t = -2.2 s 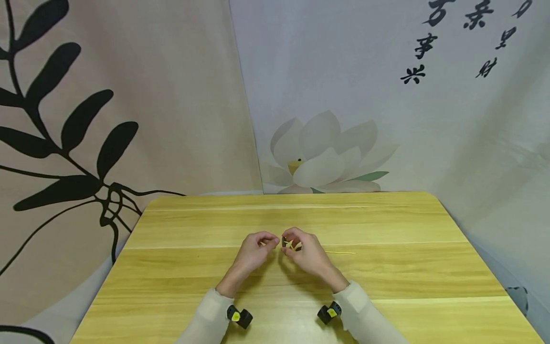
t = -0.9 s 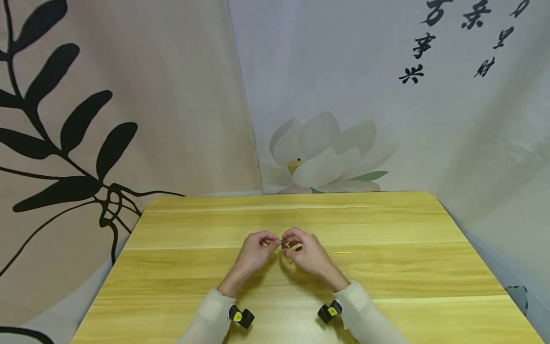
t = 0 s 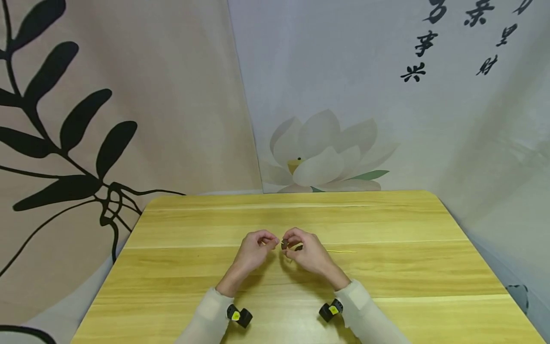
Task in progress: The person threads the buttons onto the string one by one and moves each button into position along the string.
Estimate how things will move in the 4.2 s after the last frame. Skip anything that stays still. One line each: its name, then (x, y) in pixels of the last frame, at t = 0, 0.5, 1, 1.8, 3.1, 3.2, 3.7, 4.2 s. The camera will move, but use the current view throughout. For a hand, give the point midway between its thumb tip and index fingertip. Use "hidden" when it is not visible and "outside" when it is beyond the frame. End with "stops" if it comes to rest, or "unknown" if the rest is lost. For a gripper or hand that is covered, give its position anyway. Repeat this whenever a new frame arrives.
dark brown round button: (284, 244) (286, 246) (287, 247) (291, 248) (295, 250) stops
left hand: (273, 241) (270, 241) (267, 240) (265, 239) (260, 240) (260, 241) (259, 244) (260, 247)
right hand: (278, 246) (279, 246) (282, 247) (285, 250) (291, 252) stops

